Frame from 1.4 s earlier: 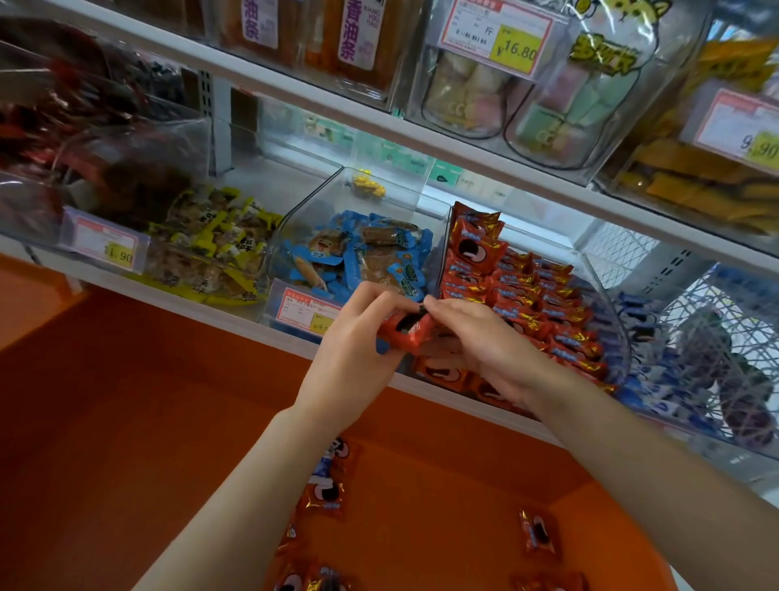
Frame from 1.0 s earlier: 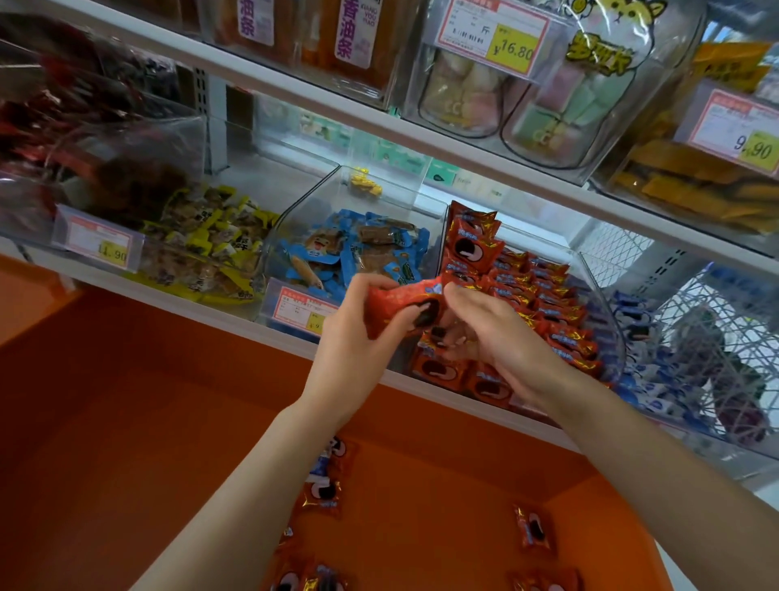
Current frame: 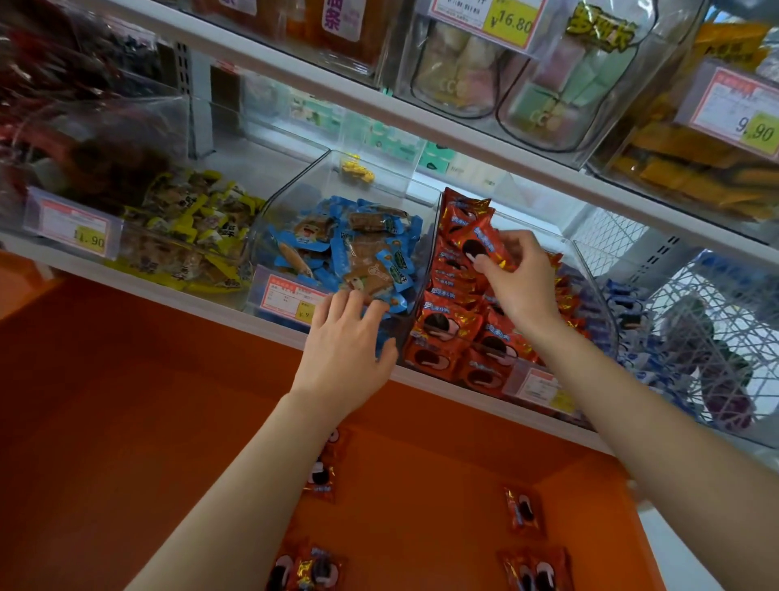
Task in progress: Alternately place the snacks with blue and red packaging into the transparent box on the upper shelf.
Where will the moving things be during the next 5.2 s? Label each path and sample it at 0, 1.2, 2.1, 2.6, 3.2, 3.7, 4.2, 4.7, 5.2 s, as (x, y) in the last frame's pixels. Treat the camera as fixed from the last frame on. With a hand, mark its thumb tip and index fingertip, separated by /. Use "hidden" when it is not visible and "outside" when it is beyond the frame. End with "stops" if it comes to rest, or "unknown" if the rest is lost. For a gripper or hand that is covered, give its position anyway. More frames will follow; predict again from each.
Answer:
red Oreo snack packet: (480, 247) (461, 236) (463, 242) (468, 246) (468, 246) (468, 246) (468, 246) (468, 246) hidden
red Oreo snack packet: (319, 570) (319, 570) (319, 570) (319, 570) (319, 570) (341, 541) (392, 489) (469, 446) (488, 266)
red Oreo snack packet: hidden hidden hidden hidden (281, 503) (279, 507) (326, 472) (395, 413) (406, 310)
left hand: (392, 335)/(379, 312) (416, 369)/(442, 317) (405, 383)/(427, 329) (336, 502)/(359, 453) (295, 499)/(301, 459) (282, 516)/(282, 466) (323, 479)/(319, 467) (402, 428)/(395, 393) (411, 320)/(397, 299)
right hand: (473, 251)/(489, 233) (469, 232)/(493, 217) (465, 246)/(465, 226) (428, 469)/(415, 443) (330, 564)/(327, 525) (341, 549)/(346, 517) (386, 498)/(388, 474) (462, 462)/(481, 429) (490, 270)/(511, 258)

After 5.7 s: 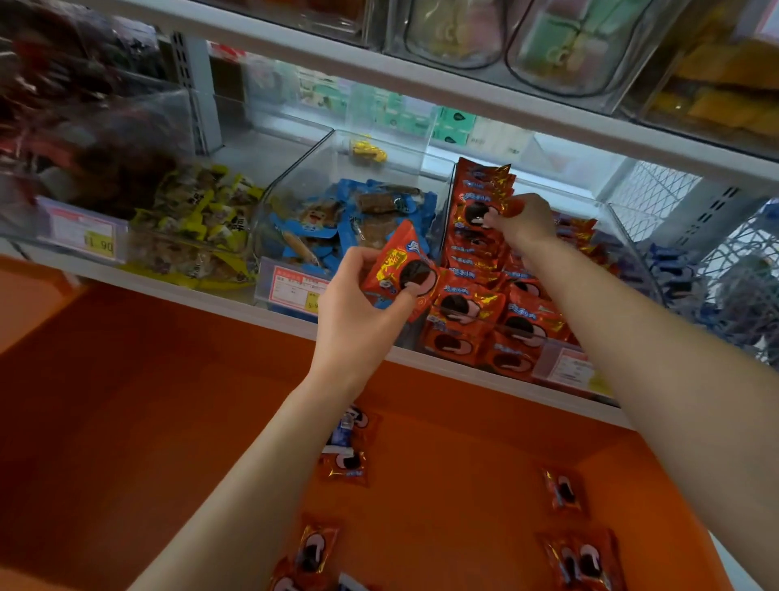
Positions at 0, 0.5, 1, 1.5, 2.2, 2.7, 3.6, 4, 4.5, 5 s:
red Oreo snack packet: (405, 272) (411, 274) (427, 269) (529, 228) (484, 229) stops
blue and white Oreo snack packet: outside outside outside outside outside outside outside outside (437, 544) (542, 437)
red Oreo snack packet: outside outside outside outside outside outside outside outside (542, 541) (593, 459)
left hand: (416, 283)/(396, 260) (422, 287)/(403, 264) (449, 281)/(423, 260) (478, 346)/(481, 297) (456, 354)/(472, 299) (443, 377)/(459, 314) (387, 583)/(405, 546) outside/(377, 573) (421, 543)/(420, 513) (505, 438)/(511, 400)
right hand: (482, 208)/(499, 204) (490, 215)/(494, 204) (462, 274)/(454, 255) (535, 231)/(548, 218) (499, 224)/(514, 212) (531, 316)/(529, 273) outside/(536, 565) outside/(541, 586) (535, 538)/(537, 514) (592, 454)/(594, 428)

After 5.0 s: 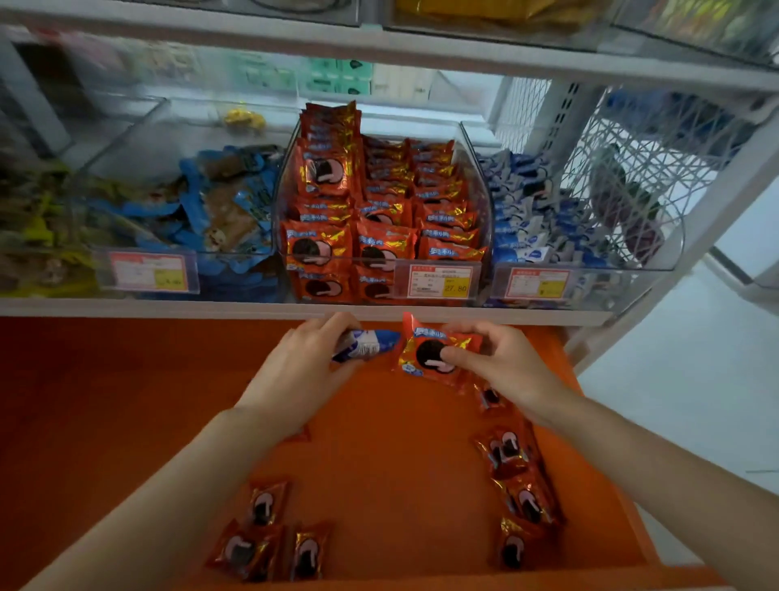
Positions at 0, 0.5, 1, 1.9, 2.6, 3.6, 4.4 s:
blue and white Oreo snack packet: (365, 344) (255, 257) (231, 259) (374, 293) (552, 332) (557, 194) (544, 201)
red Oreo snack packet: (435, 353) (343, 179) (317, 182) stops
left hand: (365, 357)/(366, 323) (263, 273)/(245, 242) (248, 273)/(229, 248) (318, 315)/(351, 259) (535, 337)/(528, 286) (492, 246)/(491, 228) (490, 247)/(488, 229)
right hand: (438, 350)/(439, 327) (343, 171)/(355, 151) (316, 174)/(324, 155) (398, 270)/(386, 271) (517, 344)/(516, 265) (557, 194)/(577, 204) (552, 200)/(570, 180)

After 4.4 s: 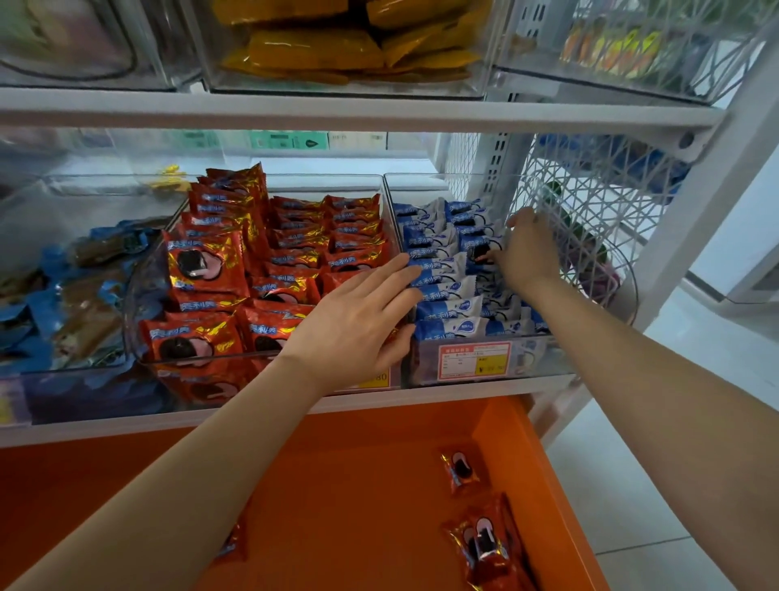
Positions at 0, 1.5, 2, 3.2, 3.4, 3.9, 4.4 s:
blue and white Oreo snack packet: (482, 252) hidden hidden (474, 269) (474, 269) hidden hidden
red Oreo snack packet: (489, 536) (447, 535) (429, 522) (400, 492) (365, 472) (265, 313) (190, 275)
red Oreo snack packet: (465, 543) (465, 543) (389, 550) (265, 500) (171, 486) (83, 412) (32, 390)
left hand: (411, 322)/(412, 297) outside/(366, 544) (392, 548)/(390, 508) (277, 494)/(273, 466) (209, 479)/(192, 449) (134, 412)/(102, 390) (82, 386)/(46, 369)
right hand: (492, 249)/(509, 225) (438, 559)/(447, 497) (420, 545)/(433, 503) (389, 497)/(403, 455) (353, 473)/(379, 433) (269, 316)/(296, 282) (190, 274)/(211, 242)

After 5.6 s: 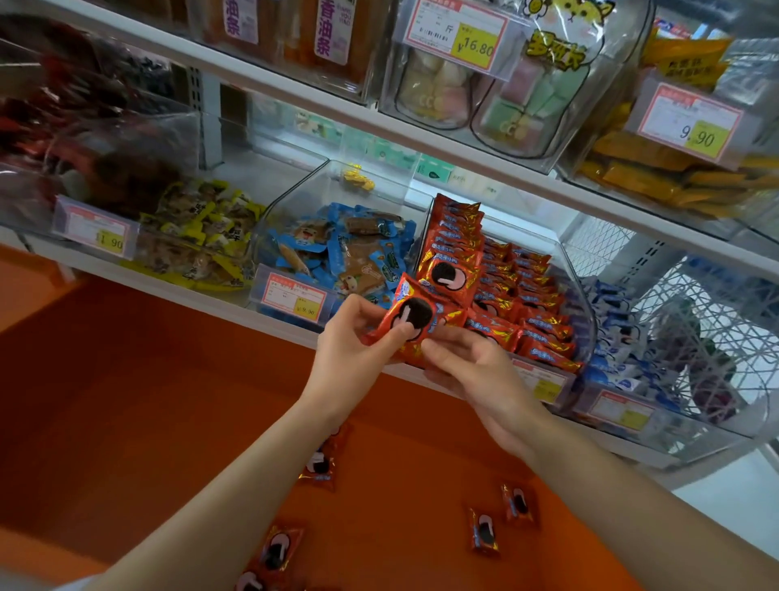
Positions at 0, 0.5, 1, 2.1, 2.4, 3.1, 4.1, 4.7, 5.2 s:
red Oreo snack packet: (414, 317) (483, 300) (439, 287) stops
red Oreo snack packet: (319, 465) (319, 465) (319, 465) (319, 465) (319, 465) (319, 465) (351, 482) (407, 484) (470, 467)
red Oreo snack packet: (287, 431) (287, 431) (287, 431) (287, 431) (287, 431) (287, 431) (300, 469) (350, 456) (430, 453)
blue and white Oreo snack packet: (308, 433) (308, 433) (308, 433) (308, 433) (308, 433) (308, 433) (313, 453) (318, 456) (322, 458)
left hand: (412, 324)/(393, 320) (431, 370)/(445, 321) (431, 363)/(442, 305) (416, 364)/(434, 309) (389, 397)/(417, 355) (295, 476)/(312, 441) (290, 474)/(301, 442) (354, 463)/(340, 432) (434, 458)/(423, 445)
right hand: (420, 345)/(422, 329) (483, 299)/(496, 275) (441, 279)/(442, 257) (456, 345)/(458, 301) (454, 378)/(451, 337) (372, 478)/(360, 442) (350, 492)/(362, 475) (397, 506)/(412, 470) (445, 474)/(453, 458)

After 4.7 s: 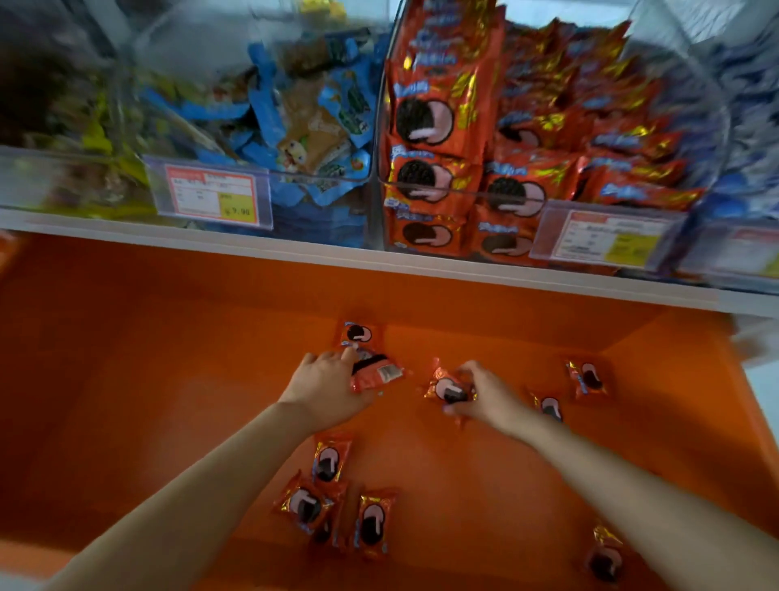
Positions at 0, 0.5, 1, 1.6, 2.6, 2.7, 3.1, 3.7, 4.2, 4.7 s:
red Oreo snack packet: (448, 389) (526, 392) (667, 448) outside outside outside outside outside stops
red Oreo snack packet: (375, 372) (457, 370) (474, 379) (512, 329) outside outside outside outside outside (538, 2)
left hand: (380, 379)/(361, 347) (461, 375)/(447, 358) (482, 393)/(459, 363) (528, 341)/(499, 272) outside outside (492, 8)/outside (495, 12)/outside (497, 1)/outside outside
right hand: (441, 411)/(455, 369) (481, 389)/(493, 364) (570, 378)/(573, 335) (656, 352)/(654, 299) outside (535, 15)/outside outside (546, 27)/outside outside (549, 36)/(531, 54)

